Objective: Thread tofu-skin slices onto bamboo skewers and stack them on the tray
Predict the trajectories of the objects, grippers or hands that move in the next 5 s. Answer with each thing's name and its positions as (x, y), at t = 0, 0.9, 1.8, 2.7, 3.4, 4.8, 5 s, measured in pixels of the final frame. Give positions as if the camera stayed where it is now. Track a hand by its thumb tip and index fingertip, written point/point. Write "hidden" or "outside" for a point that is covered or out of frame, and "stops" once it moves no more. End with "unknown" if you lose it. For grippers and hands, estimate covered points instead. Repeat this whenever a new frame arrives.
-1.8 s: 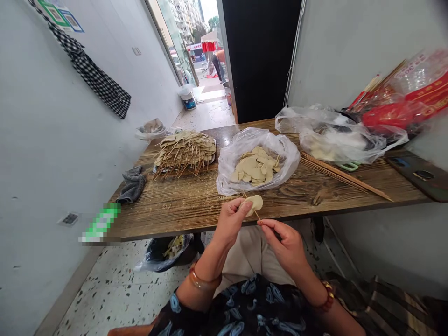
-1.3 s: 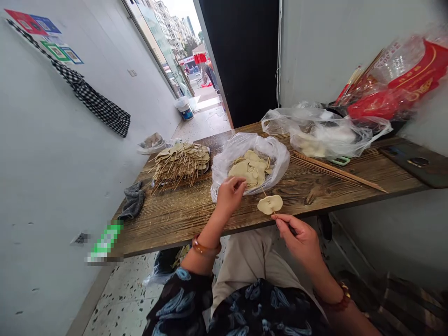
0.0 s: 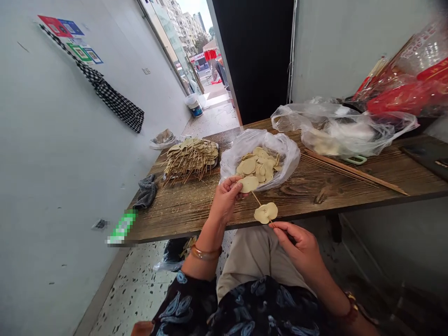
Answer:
bamboo skewer: (262, 208) (255, 210) (256, 211) (256, 210) (258, 209) (254, 216) (256, 215)
tofu-skin slice: (266, 213) (258, 215) (259, 215) (258, 213) (259, 210) (251, 209) (253, 210)
tofu-skin slice: (249, 184) (239, 189) (244, 192) (248, 193) (252, 198) (243, 196) (246, 198)
left hand: (246, 184)/(243, 181) (238, 192)/(236, 190) (240, 193)/(237, 191) (243, 194)/(241, 193) (247, 199)/(246, 198) (245, 195)/(250, 191) (248, 197)/(253, 192)
right hand: (276, 230)/(269, 228) (267, 232)/(261, 228) (269, 232)/(261, 227) (268, 231)/(261, 226) (266, 227)/(260, 223) (261, 233)/(255, 233) (263, 232)/(256, 234)

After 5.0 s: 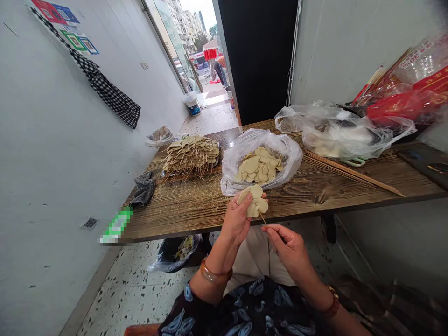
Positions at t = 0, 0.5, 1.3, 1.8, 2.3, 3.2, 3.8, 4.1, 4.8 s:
bamboo skewer: (260, 213) (266, 212) (279, 201) (282, 202) (270, 211) (263, 213) stops
tofu-skin slice: (258, 208) (268, 214) (280, 206) (284, 207) (274, 218) (267, 220) stops
tofu-skin slice: (251, 195) (262, 199) (276, 194) (279, 194) (267, 205) (260, 208) stops
tofu-skin slice: hidden hidden (251, 163) (255, 169) (253, 175) (243, 176) (246, 182) (245, 184) (247, 186)
left hand: (254, 194)/(258, 190) (265, 199)/(269, 196) (249, 168)/(245, 168) (256, 168)/(248, 170) (253, 176)/(248, 174) (243, 180)/(241, 179) (244, 184)/(242, 183) (243, 183)/(240, 183) (245, 186)/(242, 186)
right hand: (267, 230)/(260, 232) (272, 224)/(265, 229) (286, 217)/(278, 219) (291, 218)/(281, 220) (281, 229)/(273, 230) (273, 231)/(266, 232) stops

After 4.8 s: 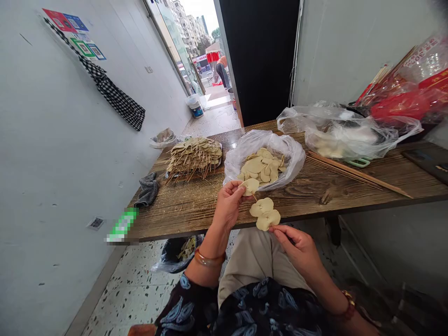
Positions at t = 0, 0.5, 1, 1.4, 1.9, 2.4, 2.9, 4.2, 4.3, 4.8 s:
bamboo skewer: (264, 213) (263, 212) (261, 211) (258, 212) (261, 210) (273, 205) (299, 197) (280, 213) (278, 213) (270, 215)
tofu-skin slice: (268, 220) (268, 220) (265, 220) (262, 216) (265, 217) (276, 212) (301, 204) (285, 222) (284, 223) (277, 225)
tofu-skin slice: (262, 208) (261, 208) (259, 206) (256, 204) (260, 206) (272, 203) (299, 193) (280, 211) (278, 212) (270, 215)
tofu-skin slice: (250, 187) (254, 189) (255, 195) (251, 193) (255, 195) (268, 193) (296, 183) (273, 200) (271, 201) (264, 205)
tofu-skin slice: hidden hidden hidden hidden hidden hidden hidden (256, 174) (254, 175) (246, 182)
left hand: (248, 187)/(245, 186) (253, 191)/(248, 191) (249, 191)/(256, 190) (253, 192)/(256, 189) (259, 194)/(263, 192) (255, 183)/(258, 182) (273, 175)/(272, 176) (259, 177)/(255, 177) (256, 177)/(253, 178) (246, 182)/(246, 181)
right hand: (275, 232)/(267, 231) (274, 230)/(267, 232) (273, 230)/(265, 232) (270, 233)/(263, 233) (271, 229)/(264, 229) (282, 221)/(274, 223) (306, 213)/(297, 212) (294, 232)/(286, 233) (293, 233)/(285, 234) (284, 236)/(277, 235)

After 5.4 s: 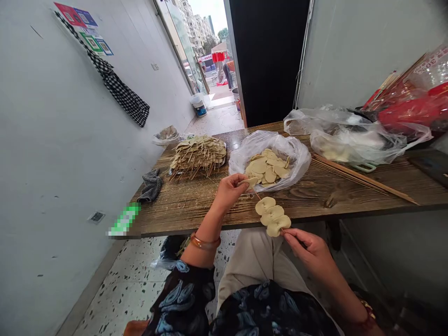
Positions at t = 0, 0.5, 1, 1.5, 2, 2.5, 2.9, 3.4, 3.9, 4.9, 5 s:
bamboo skewer: (272, 216) (272, 214) (270, 212) (270, 213) (270, 213) (270, 212) (269, 211) (271, 207) (271, 209) (276, 205) (274, 206)
tofu-skin slice: (272, 216) (272, 215) (270, 212) (271, 214) (271, 214) (271, 213) (270, 212) (272, 209) (272, 211) (276, 207) (275, 208)
tofu-skin slice: (265, 206) (266, 205) (264, 202) (265, 204) (265, 204) (265, 203) (264, 202) (267, 198) (268, 199) (272, 196) (271, 197)
tofu-skin slice: (250, 181) (251, 181) (252, 183) (251, 184) (253, 186) (254, 186) (255, 186) (262, 187) (264, 188) stops
left hand: (252, 185)/(250, 184) (256, 185)/(252, 185) (256, 186)/(253, 186) (251, 183)/(248, 183) (253, 184)/(251, 185) (255, 186)/(253, 186) (256, 186)/(253, 182) (259, 186)/(258, 180) (260, 190)/(261, 190) (241, 183)/(256, 188) (240, 184)/(255, 189)

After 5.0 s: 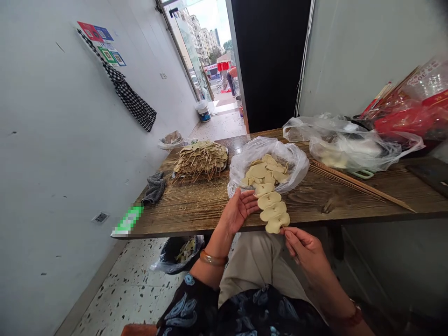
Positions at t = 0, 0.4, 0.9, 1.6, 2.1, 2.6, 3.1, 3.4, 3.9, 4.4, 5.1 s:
bamboo skewer: (272, 210) (265, 212) (261, 215) (259, 215) (265, 205) (248, 195) (202, 147) (189, 138) (196, 149) (197, 150) hidden
tofu-skin slice: (277, 223) (271, 225) (266, 227) (264, 225) (268, 210) (251, 200) (206, 151) (192, 141) (197, 148) (198, 149) hidden
tofu-skin slice: (273, 212) (266, 214) (261, 216) (260, 215) (265, 200) (245, 193) (200, 146) (187, 136) (193, 147) (195, 148) hidden
tofu-skin slice: (269, 201) (261, 203) (256, 207) (255, 206) (261, 191) (238, 187) (195, 142) (184, 133) (190, 147) (191, 147) hidden
tofu-skin slice: (265, 189) (253, 194) (248, 195) (248, 196) (257, 183) (231, 182) (189, 138) (180, 131) (186, 146) (188, 146) hidden
left hand: (240, 188)/(254, 193) (235, 187)/(260, 189) (252, 196)/(257, 193) (254, 196)/(258, 195) (251, 196)/(261, 195) (235, 197)/(241, 192) (219, 201)/(224, 200) stops
right hand: (285, 232)/(277, 233) (278, 235)/(271, 236) (274, 242)/(268, 240) (272, 241)/(267, 240) (276, 226)/(270, 225) (264, 210)/(262, 210) (216, 157)/(219, 159) (196, 145)/(201, 149) (203, 151)/(204, 152) (208, 152)/(206, 152) (220, 161)/(217, 158)

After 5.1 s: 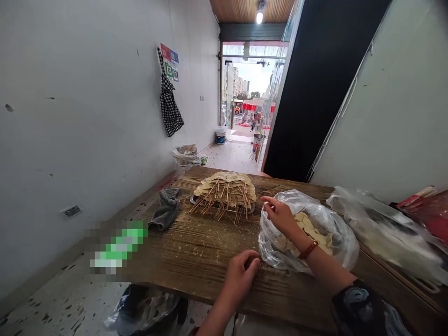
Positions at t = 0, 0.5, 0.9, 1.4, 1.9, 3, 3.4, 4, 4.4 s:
left hand: (259, 261)/(262, 259) (262, 257)/(260, 253) (267, 252)/(261, 247) (340, 285)/(333, 283) (357, 289)/(352, 291) (347, 284)/(336, 283) (340, 287)/(331, 286) (335, 292)/(328, 288) (333, 293)/(326, 290)
right hand: (266, 206)/(260, 200) (332, 262)/(321, 254) (407, 280)/(393, 270) (400, 279)/(396, 270) (403, 285)/(401, 286) (421, 285)/(420, 283) (412, 278)/(407, 265) (398, 289)/(396, 293) (403, 281)/(398, 282)

